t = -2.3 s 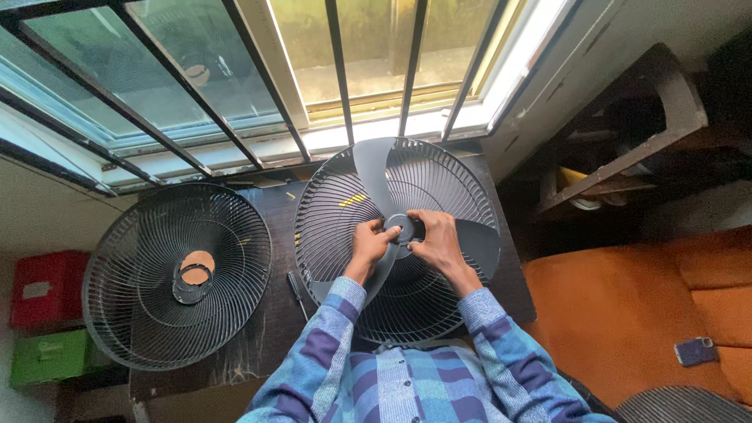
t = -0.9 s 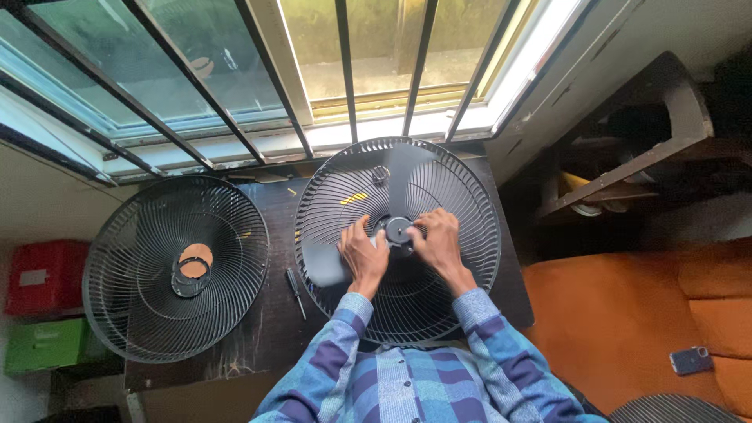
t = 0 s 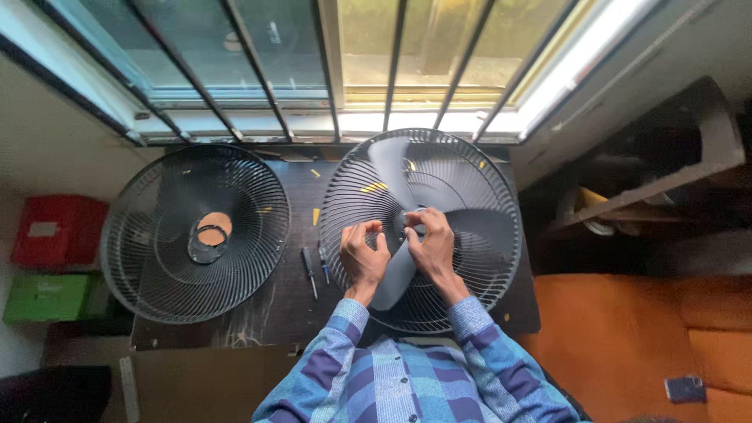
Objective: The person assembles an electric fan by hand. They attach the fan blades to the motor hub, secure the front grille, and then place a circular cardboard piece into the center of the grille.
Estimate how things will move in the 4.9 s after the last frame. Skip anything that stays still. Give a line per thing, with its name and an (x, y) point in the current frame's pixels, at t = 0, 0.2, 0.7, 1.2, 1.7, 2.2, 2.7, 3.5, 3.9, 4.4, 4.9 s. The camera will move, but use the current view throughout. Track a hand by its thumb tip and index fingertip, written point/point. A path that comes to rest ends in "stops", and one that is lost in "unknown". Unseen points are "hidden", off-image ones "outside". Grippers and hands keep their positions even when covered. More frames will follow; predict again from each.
gray three-blade fan propeller: (410, 226) (424, 217) stops
brown and red cardboard disc: (214, 228) (214, 228) (214, 228) (214, 228) (214, 228) (214, 228) (214, 228) (218, 247) (231, 242) (293, 241) (387, 241)
black plastic ring: (208, 243) (208, 243) (208, 243) (208, 243) (208, 243) (208, 243) (212, 256) (272, 234) (261, 234) (340, 229) (426, 224)
left hand: (381, 234)/(378, 225) (359, 238)/(348, 233) (261, 282)/(238, 272) (219, 298)/(217, 305) (209, 320)/(146, 338) (221, 274)/(181, 266) (235, 262)/(187, 240) (231, 253)/(202, 238) (220, 239)/(218, 237) (275, 233)/(292, 231) (377, 226)/(383, 230)
right hand: (409, 229)/(410, 216) (372, 229)/(374, 231) (278, 285)/(274, 262) (269, 286)/(270, 278) (260, 289)/(258, 285) (258, 279)/(254, 276) (261, 260)/(264, 253) (284, 240)/(283, 238) (275, 238)/(273, 236) (356, 239)/(351, 240) (443, 239)/(438, 236)

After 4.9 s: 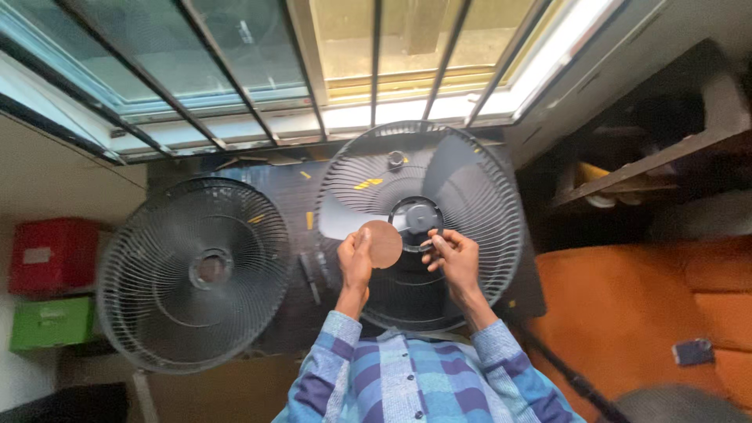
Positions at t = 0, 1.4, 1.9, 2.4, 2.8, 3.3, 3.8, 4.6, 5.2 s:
black front fan grille: (206, 271) (206, 271) (206, 271) (199, 263) (206, 233) (340, 216) (376, 226) (351, 208) (351, 214)
brown and red cardboard disc: (378, 244) (347, 257) (214, 292) (169, 317) (183, 294) (327, 268) (367, 261) (363, 262) (378, 254)
black plastic ring: (416, 223) (352, 259) (195, 303) (140, 331) (141, 312) (314, 281) (371, 275) (365, 275) (381, 266)
left hand: (366, 231)/(373, 233) (342, 259)/(346, 253) (234, 288)/(241, 285) (203, 310)/(209, 306) (223, 282)/(233, 278) (337, 260)/(342, 254) (358, 259)/(358, 257) (354, 258)/(356, 251) (370, 251)/(372, 246)
right hand: (435, 237)/(429, 234) (390, 252)/(382, 251) (282, 296)/(293, 274) (286, 276)/(280, 271) (324, 265)/(317, 257) (444, 273)/(436, 253) (483, 260)/(471, 245) (446, 257)/(437, 241) (478, 231)/(467, 220)

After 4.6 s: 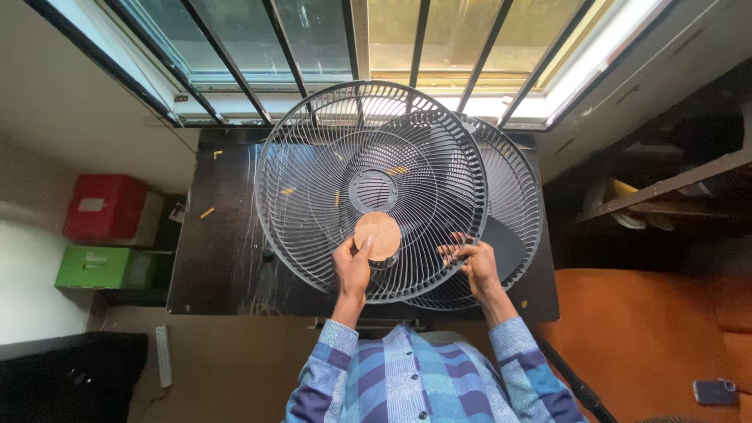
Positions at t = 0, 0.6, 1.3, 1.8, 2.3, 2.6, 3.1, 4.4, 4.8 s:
black front fan grille: (372, 192) (372, 197) (395, 210) stops
brown and red cardboard disc: (377, 236) (391, 233) (392, 237) (408, 236) (403, 240) (400, 244) (382, 249) (431, 242) (428, 244)
black plastic ring: (378, 243) (392, 240) (394, 243) (407, 243) (402, 246) (395, 245) (376, 254) (427, 245) (427, 246)
left hand: (369, 239)/(372, 233) (385, 235)/(387, 231) (386, 239)/(389, 234) (402, 242)/(404, 232) (375, 238)/(388, 240) (367, 237)/(384, 238) (348, 237)/(365, 236) (401, 232)/(416, 242) (416, 248)/(421, 242)
right hand: (458, 252)/(452, 237) (495, 230)/(484, 219) (493, 231)/(489, 229) (431, 238)/(430, 231) (421, 243)/(417, 234) (408, 248)/(408, 232) (391, 254)/(393, 235) (441, 245)/(436, 226) (438, 245)/(438, 231)

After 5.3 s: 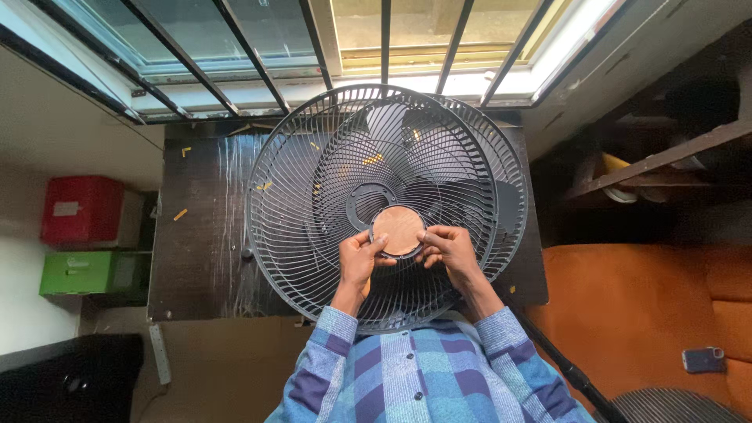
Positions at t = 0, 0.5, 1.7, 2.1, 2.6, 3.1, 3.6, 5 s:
brown and red cardboard disc: (397, 230) (403, 228) (412, 245) (410, 241) (407, 228) (398, 229) (389, 235) (362, 232)
black plastic ring: (397, 233) (403, 230) (412, 247) (410, 243) (407, 227) (398, 229) (389, 235) (362, 232)
left hand: (385, 236)/(390, 232) (390, 234)/(396, 231) (401, 246)/(403, 239) (396, 240)/(392, 233) (385, 230)/(379, 220) (380, 237)/(368, 216) (371, 242)/(367, 226) (337, 242)/(347, 241)
right hand: (422, 232)/(418, 240) (424, 234)/(423, 236) (428, 229)/(428, 226) (418, 237)/(423, 223) (423, 236)/(424, 226) (431, 225)/(426, 211) (409, 231)/(406, 238) (377, 235)/(382, 221)

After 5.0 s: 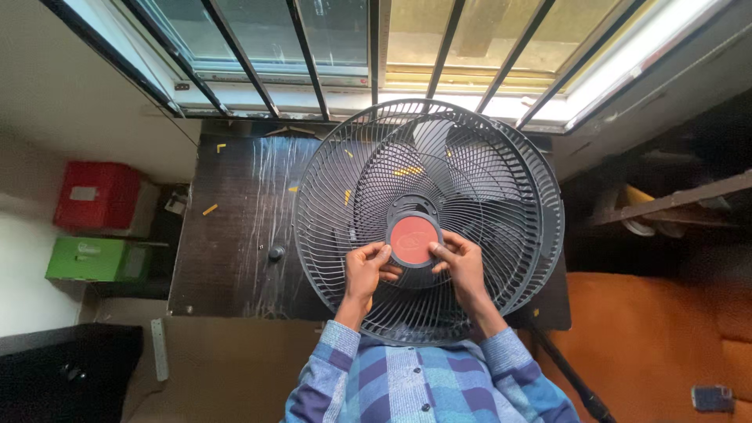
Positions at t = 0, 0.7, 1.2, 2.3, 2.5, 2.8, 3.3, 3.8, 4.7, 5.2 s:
black front fan grille: (414, 220) (414, 220) (416, 219) (433, 287) (506, 294) (488, 301) (459, 318) (432, 245) (457, 197) (458, 200)
brown and red cardboard disc: (414, 240) (426, 238) (406, 256) (488, 397) outside outside (547, 412) (537, 326) (526, 225) (520, 215)
black plastic ring: (414, 240) (426, 238) (406, 256) (488, 397) outside outside (547, 412) (537, 326) (525, 227) (520, 216)
left hand: (388, 247)/(395, 247) (314, 248)/(303, 238) (327, 282)/(336, 258) (333, 377)/(370, 349) (370, 393)/(387, 366) (356, 379)/(383, 374) (354, 383)/(349, 384) (339, 316)/(331, 318) (379, 246)/(368, 248) (386, 257)/(371, 264)
right hand: (432, 244)/(433, 231) (449, 232)/(426, 224) (419, 250)/(415, 239) outside/(440, 422) outside outside/(601, 415) outside/(570, 398) (575, 328)/(555, 304) (553, 215)/(536, 219) (539, 199)/(521, 197)

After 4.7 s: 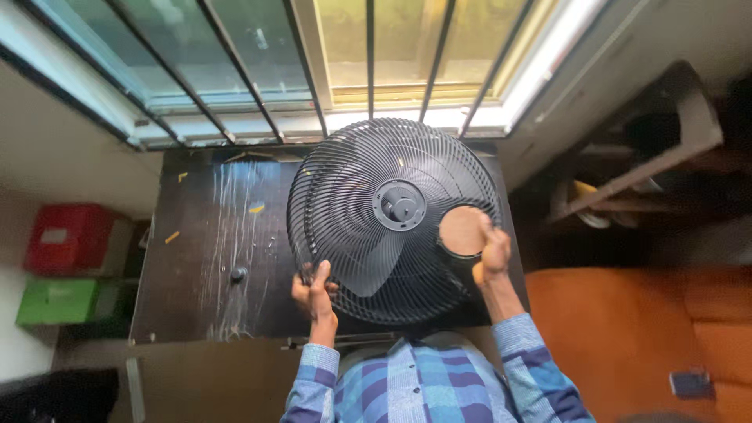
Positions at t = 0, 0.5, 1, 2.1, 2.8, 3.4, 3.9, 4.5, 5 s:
brown and red cardboard disc: (464, 230) (454, 221) (442, 222) (398, 239) (422, 224) (406, 212) (428, 203) (443, 173) (446, 175)
black plastic ring: (464, 233) (455, 222) (442, 223) (398, 239) (422, 224) (406, 212) (428, 203) (443, 173) (446, 175)
left hand: (325, 265)/(316, 269) (332, 275)/(321, 284) (360, 236)/(355, 231) (371, 233)/(375, 231) (409, 236)/(403, 222) (384, 221)/(376, 217) (363, 227)/(356, 219) (341, 256)/(298, 268) (340, 255)/(298, 266)
right hand: (486, 218)/(473, 224) (468, 204)/(454, 204) (446, 223)/(440, 210) (424, 242)/(422, 239) (440, 226)/(434, 219) (429, 212)/(429, 203) (452, 205)/(451, 198) (464, 177)/(465, 165) (467, 179)/(469, 168)

